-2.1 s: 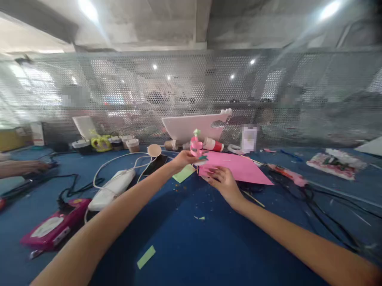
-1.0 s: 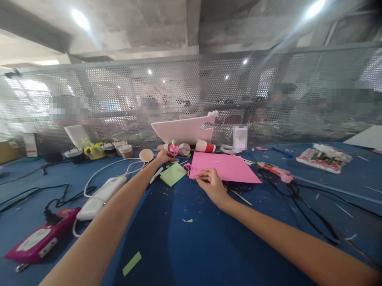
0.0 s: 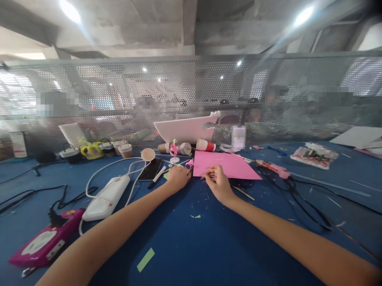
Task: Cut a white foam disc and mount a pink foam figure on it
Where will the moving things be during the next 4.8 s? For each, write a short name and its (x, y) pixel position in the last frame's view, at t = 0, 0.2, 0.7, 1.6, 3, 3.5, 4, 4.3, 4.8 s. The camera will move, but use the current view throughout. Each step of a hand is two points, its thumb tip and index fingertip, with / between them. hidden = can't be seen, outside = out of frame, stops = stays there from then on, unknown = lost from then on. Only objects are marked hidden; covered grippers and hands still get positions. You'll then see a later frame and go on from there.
pink paper spiral on wooden stick: (190, 164) (189, 163) (192, 148) (208, 171) (195, 179) stops
pink hot glue gun: (276, 169) (276, 169) (276, 169) (276, 169) hidden (274, 166) (251, 146) (229, 163) (231, 163)
left hand: (190, 171)/(185, 174) (187, 173)/(187, 175) (192, 159)/(193, 169) (211, 185)/(208, 187) (171, 166)/(167, 157) (171, 159)/(173, 158) (201, 175)/(199, 169) stops
right hand: (205, 175)/(209, 170) (208, 178)/(209, 175) (212, 173)/(211, 170) (217, 160)/(214, 163) unknown

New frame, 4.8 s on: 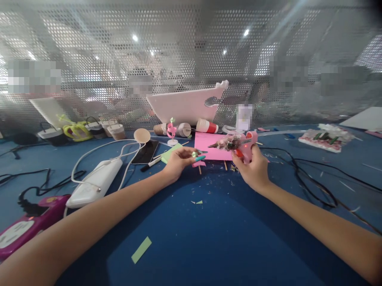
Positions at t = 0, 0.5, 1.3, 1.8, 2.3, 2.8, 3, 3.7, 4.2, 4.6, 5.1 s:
pink hot glue gun: (238, 144) (234, 146) (234, 146) (226, 148) (226, 149) (235, 142) (234, 144) (232, 146) (229, 147) stops
left hand: (200, 159)/(197, 153) (201, 164)/(198, 153) (202, 161)/(199, 154) (201, 160)/(199, 152) (201, 162)/(198, 152) (198, 153)/(196, 151) (195, 149)/(195, 149) (201, 162)/(197, 154) stops
right hand: (232, 153)/(243, 154) (231, 155)/(242, 159) (231, 155)/(242, 159) (228, 159)/(234, 159) (228, 159)/(235, 160) (233, 153)/(245, 159) (232, 153)/(244, 159) (232, 156)/(241, 158) (233, 156)/(238, 157) stops

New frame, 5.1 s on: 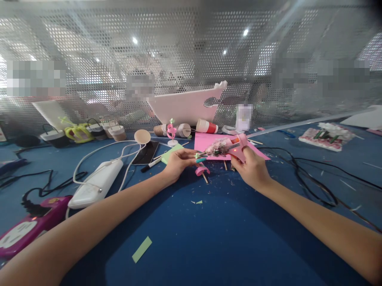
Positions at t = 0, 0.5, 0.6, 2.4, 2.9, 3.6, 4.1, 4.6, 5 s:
pink paper spiral on wooden stick: (202, 170) (202, 170) (202, 170) (202, 170) (197, 170) (205, 158) stops
pink hot glue gun: (227, 147) (226, 147) (226, 147) hidden (293, 154) stops
small green paper star: (198, 156) (196, 155) (197, 155) (187, 148) stops
left hand: (199, 161)/(197, 154) (200, 160)/(197, 154) (200, 160)/(196, 154) (190, 151)/(187, 146) (190, 152)/(186, 147) (189, 151)/(186, 145) (190, 151)/(186, 145) stops

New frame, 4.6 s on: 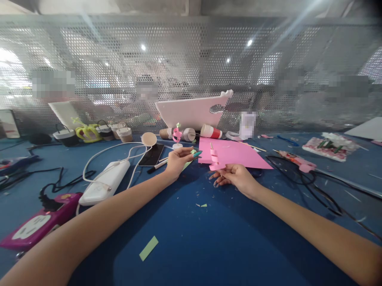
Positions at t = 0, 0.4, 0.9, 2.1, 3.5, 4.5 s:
small green paper star: (193, 152) (194, 152) (197, 154) (196, 157) (197, 157) (203, 147)

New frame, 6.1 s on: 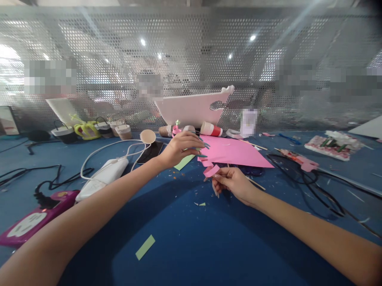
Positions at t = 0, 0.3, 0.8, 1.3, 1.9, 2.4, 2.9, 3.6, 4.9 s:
pink paper spiral on wooden stick: (209, 166) (209, 166) (208, 167) (208, 167) (208, 163) (194, 153) (190, 153) stops
small green paper star: hidden hidden hidden hidden (202, 147) (192, 137) (189, 137) hidden hidden
left hand: (200, 154)/(206, 149) (200, 154)/(205, 149) (200, 154)/(206, 150) (201, 155)/(207, 150) (195, 135)/(205, 132) (188, 130)/(198, 128) (191, 134)/(198, 131) (190, 136)/(194, 136) (193, 136)/(197, 131)
right hand: (212, 176)/(211, 181) (212, 175)/(211, 181) (211, 175)/(208, 182) (210, 177)/(208, 184) (211, 174)/(211, 180) (196, 166)/(194, 169) (192, 166)/(190, 169) stops

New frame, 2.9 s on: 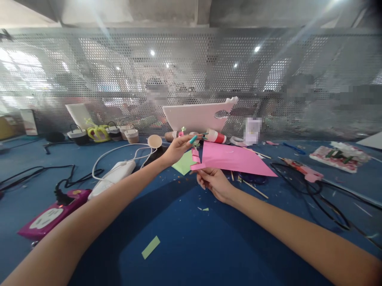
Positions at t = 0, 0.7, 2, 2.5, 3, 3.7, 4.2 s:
pink paper spiral on wooden stick: (196, 159) (195, 160) (195, 159) (195, 159) (198, 158) (200, 155) (201, 152)
small green paper star: (195, 144) hidden hidden hidden (197, 142) (199, 140) (198, 136)
left hand: (197, 141)/(204, 138) (196, 143)/(200, 142) (199, 143)/(203, 138) (200, 144)/(204, 141) (191, 140)/(195, 129) (201, 169)/(209, 155) (204, 168)/(208, 157)
right hand: (197, 171)/(195, 174) (197, 171)/(193, 175) (197, 171)/(196, 176) (196, 172)/(197, 180) (199, 170)/(197, 172) (202, 170)/(201, 169) (206, 166)/(205, 166)

